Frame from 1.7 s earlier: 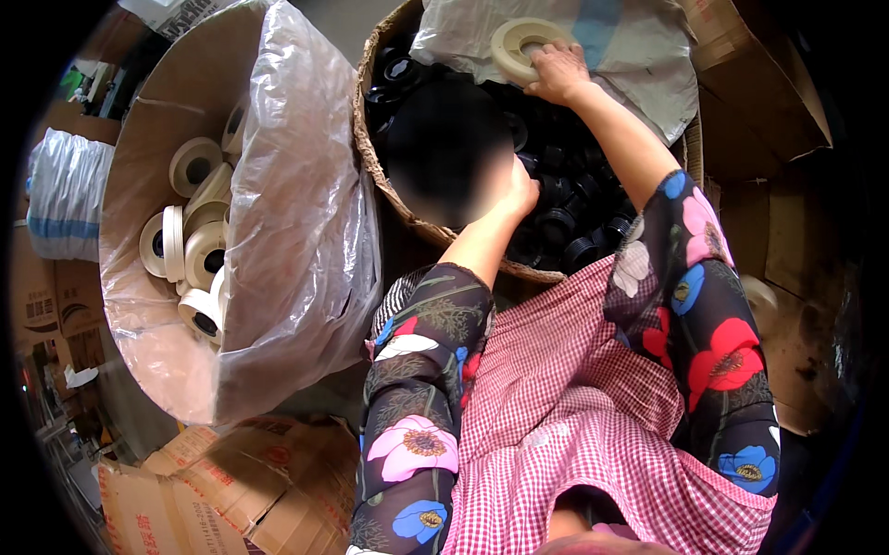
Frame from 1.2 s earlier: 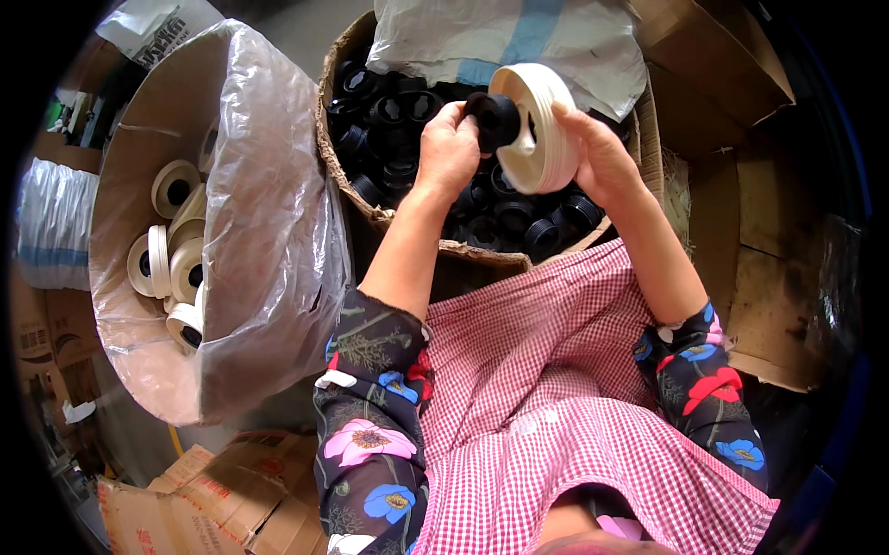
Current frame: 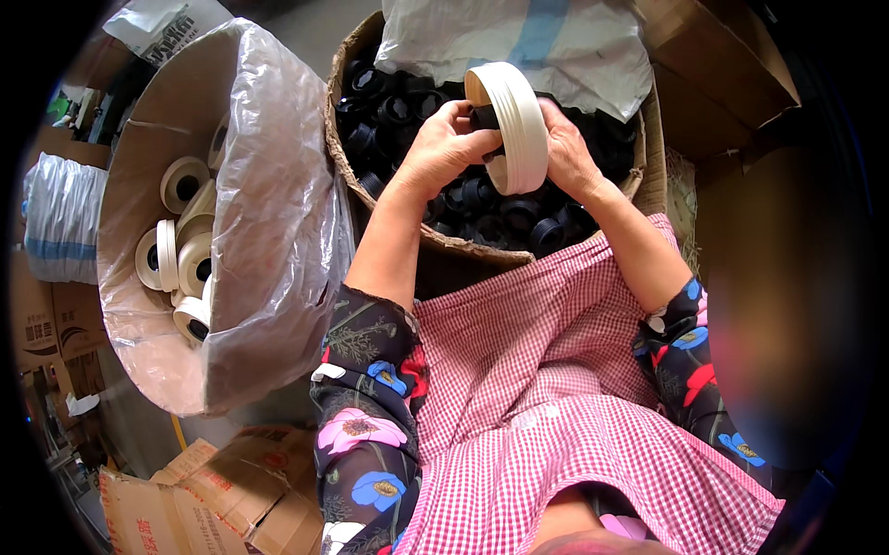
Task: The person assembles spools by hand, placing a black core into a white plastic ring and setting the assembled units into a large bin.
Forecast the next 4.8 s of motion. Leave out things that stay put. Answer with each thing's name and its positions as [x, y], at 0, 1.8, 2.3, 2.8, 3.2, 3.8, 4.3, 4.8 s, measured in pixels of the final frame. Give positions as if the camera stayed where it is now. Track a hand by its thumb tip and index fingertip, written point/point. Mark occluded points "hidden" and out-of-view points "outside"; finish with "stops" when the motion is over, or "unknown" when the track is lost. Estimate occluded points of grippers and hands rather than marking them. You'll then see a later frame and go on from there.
white plastic ring: hidden hidden hidden hidden [717, 296] [717, 296] [679, 288] [722, 254]
right hand: [523, 110]/[517, 104] [468, 136]/[478, 155] [455, 139]/[468, 154] [459, 140]/[469, 154] [441, 143]/[459, 147] [603, 135]/[599, 129] [685, 282]/[686, 280] [731, 243]/[723, 238]

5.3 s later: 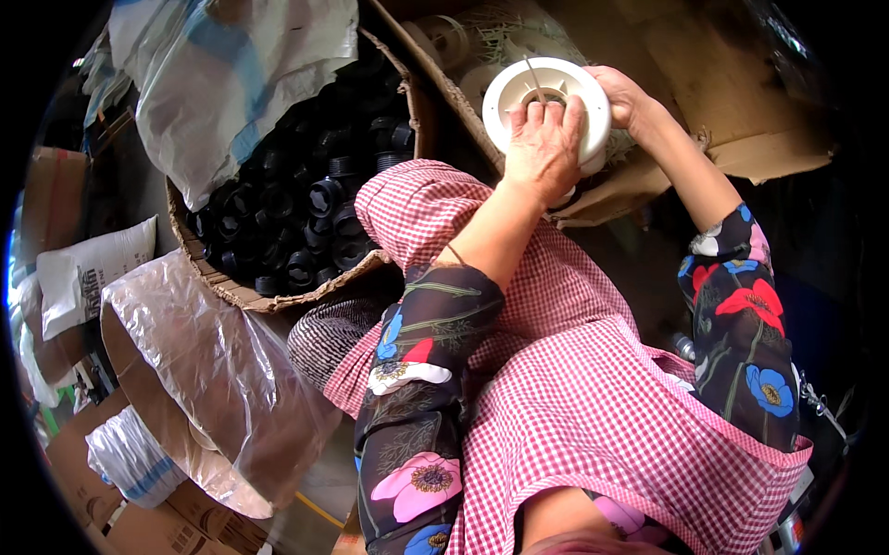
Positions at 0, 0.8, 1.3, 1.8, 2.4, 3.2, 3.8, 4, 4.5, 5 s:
white plastic ring: [546, 111] [533, 87] [550, 110] [291, 100] [277, 170] stops
white plastic ring: [576, 144] [576, 144] [576, 144] [576, 144] [512, 66] [530, 82] [278, 98] [285, 105] stops
white plastic ring: [568, 175] [568, 175] [568, 175] [568, 175] [568, 175] [568, 175] [533, 169] [545, 147] [528, 70] [522, 84]
thin white plastic sprue: [535, 83] [468, 102] [570, 93] hidden hidden hidden hidden hidden hidden hidden
thin white plastic sprue: hidden hidden hidden hidden hidden hidden hidden hidden [535, 56] [570, 72]
left hand: [582, 159]/[572, 103] [552, 87]/[514, 65] [501, 56]/[504, 59] [475, 41]/[396, 10] [517, 71]/[472, 66] [527, 68]/[498, 72] [401, 44]/[420, 53] [469, 42]/[473, 51] [502, 59]/[487, 64] [519, 76]/[480, 79]
right hand: [567, 73]/[552, 80] [542, 76]/[533, 72] [573, 86]/[564, 82] [604, 114]/[612, 102] [578, 58]/[586, 71] [541, 145]/[530, 100] [543, 186]/[546, 175] [555, 138]/[554, 138] [608, 43]/[590, 40] [520, 147]/[530, 86]

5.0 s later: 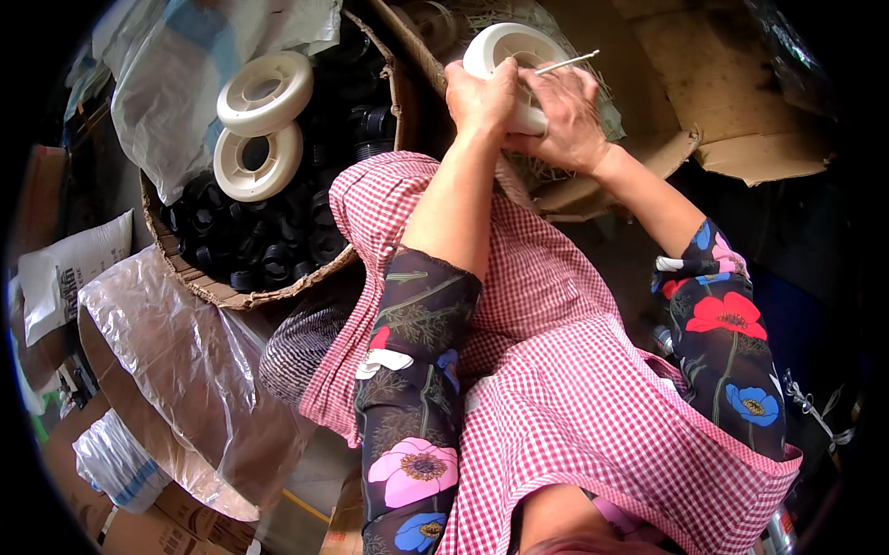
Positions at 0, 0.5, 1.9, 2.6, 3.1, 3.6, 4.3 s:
white plastic ring: [514, 72] [525, 75] [273, 140] stops
white plastic ring: hidden hidden [515, 78] [524, 51] [441, 19] [252, 243] [282, 232]
thin white plastic sprue: [564, 62] [537, 56] hidden hidden hidden hidden hidden
thin white plastic sprue: hidden hidden [565, 76] [541, 40] hidden hidden hidden
left hand: [510, 64]/[468, 66] [517, 62]/[476, 61] [503, 56]/[446, 51] [524, 57]/[486, 54] [382, 32]/[369, 43] [203, 205]/[183, 213] [223, 198]/[200, 197]
right hand: [508, 138]/[522, 74] [521, 143]/[524, 85] [549, 127]/[535, 95] [515, 122]/[517, 70] [471, 100]/[446, 45] [256, 262]/[263, 229] [275, 241]/[292, 215]

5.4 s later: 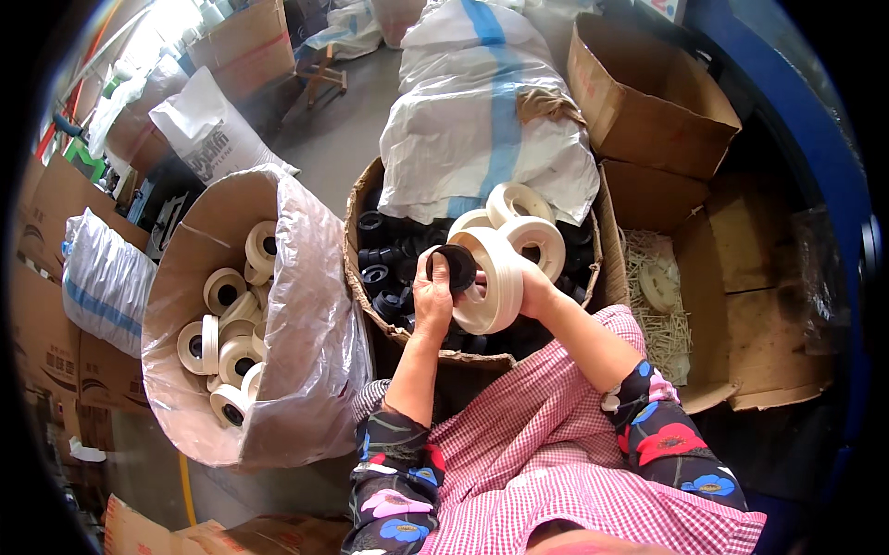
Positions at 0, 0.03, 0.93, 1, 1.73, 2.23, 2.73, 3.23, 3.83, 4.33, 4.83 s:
white plastic ring: [533, 250] [533, 250] [533, 250] [533, 250] [533, 250] [533, 250] [533, 250] [527, 248] [480, 246] [464, 265] [479, 267]
white plastic ring: [486, 280] [487, 279] [487, 263] [487, 264] [477, 278] [484, 263] [474, 259] [234, 247] [257, 300] stops
black threaded core: [453, 268] [455, 267] [471, 260] [469, 259] hidden hidden hidden [233, 248] [261, 299] stops
left hand: [440, 253]/[445, 249] [441, 253]/[449, 250] [485, 268]/[468, 240] [482, 265]/[470, 243] [459, 254]/[490, 261] [470, 249]/[488, 247] [466, 247]/[464, 244] [473, 272]/[457, 267] [470, 269]/[449, 243] [459, 258]/[461, 248] [487, 275]/[466, 250]
right hand: [499, 246]/[479, 251] [496, 251]/[478, 256] [503, 236]/[491, 235] [500, 238]/[489, 234] [487, 264]/[481, 250] [500, 255]/[493, 233] [498, 235]/[495, 244] [505, 277]/[529, 262] [494, 250]/[486, 238] [485, 280]/[476, 239] [489, 238]/[480, 239]

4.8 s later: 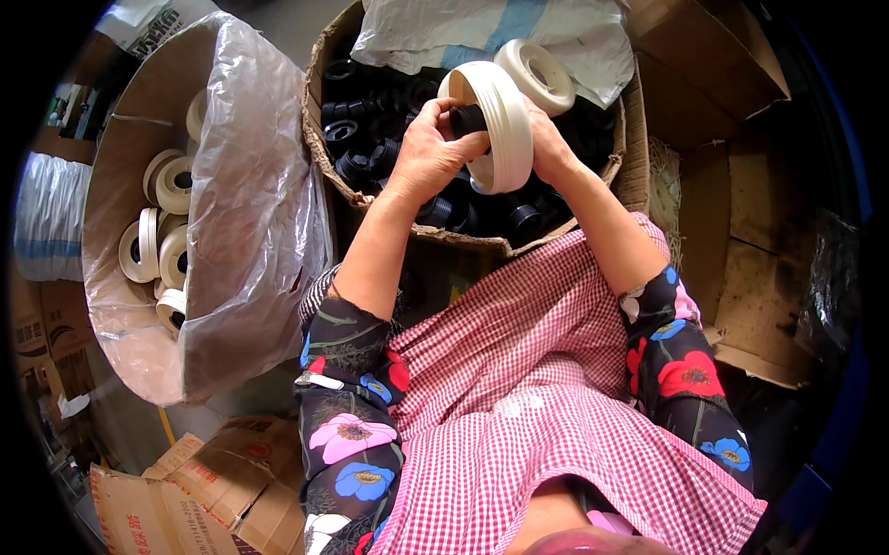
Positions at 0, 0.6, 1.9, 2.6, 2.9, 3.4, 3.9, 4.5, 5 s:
white plastic ring: [536, 76] [536, 76] [523, 65] [484, 98] [475, 99] [477, 100] [479, 104] [487, 115] [487, 125]
black threaded core: hidden hidden [495, 175] [460, 95] [453, 97] [455, 100] [459, 105] [463, 110] [473, 124]
left hand: [495, 138]/[466, 104] [492, 150]/[466, 100] [496, 196]/[489, 179] [473, 109]/[437, 83] [478, 110]/[447, 81] [485, 110]/[450, 79] [473, 96]/[467, 91] [486, 109]/[472, 95] [504, 140]/[469, 103]
right hand: [501, 93]/[484, 95] [493, 132]/[496, 153] [514, 99]/[533, 80] [525, 83]/[485, 71] [513, 100]/[483, 76] [512, 84]/[484, 75] [503, 79]/[482, 70] [502, 70]/[485, 81] [491, 98]/[476, 103]

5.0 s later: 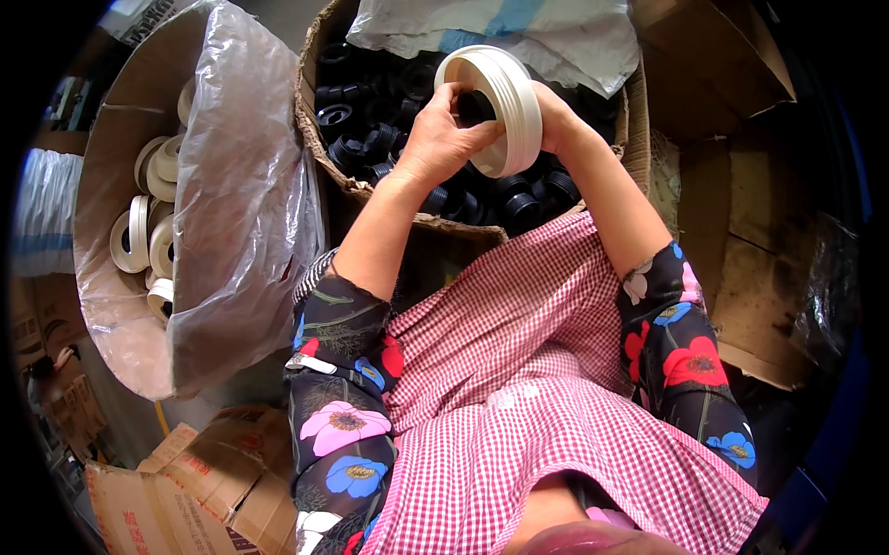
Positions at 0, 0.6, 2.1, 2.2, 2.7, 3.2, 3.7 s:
white plastic ring: hidden [482, 88] [476, 86] [482, 84] [481, 92] [484, 86] [139, 96]
white plastic ring: [489, 110] [152, 48] hidden hidden hidden hidden hidden
black threaded core: hidden hidden [453, 95] [456, 86] [455, 90] [450, 87] [128, 100]
left hand: [506, 126]/[470, 88] [251, 50]/outside [465, 87]/[456, 81] [479, 90]/[448, 70] [480, 97]/[450, 73] [478, 102]/[448, 60] [285, 61]/[353, 30]
right hand: [493, 83]/[477, 88] [492, 99]/[505, 93] [502, 64]/[474, 58] [510, 57]/[480, 58] [488, 69]/[484, 62] [518, 61]/[518, 83] [462, 101]/[471, 126]

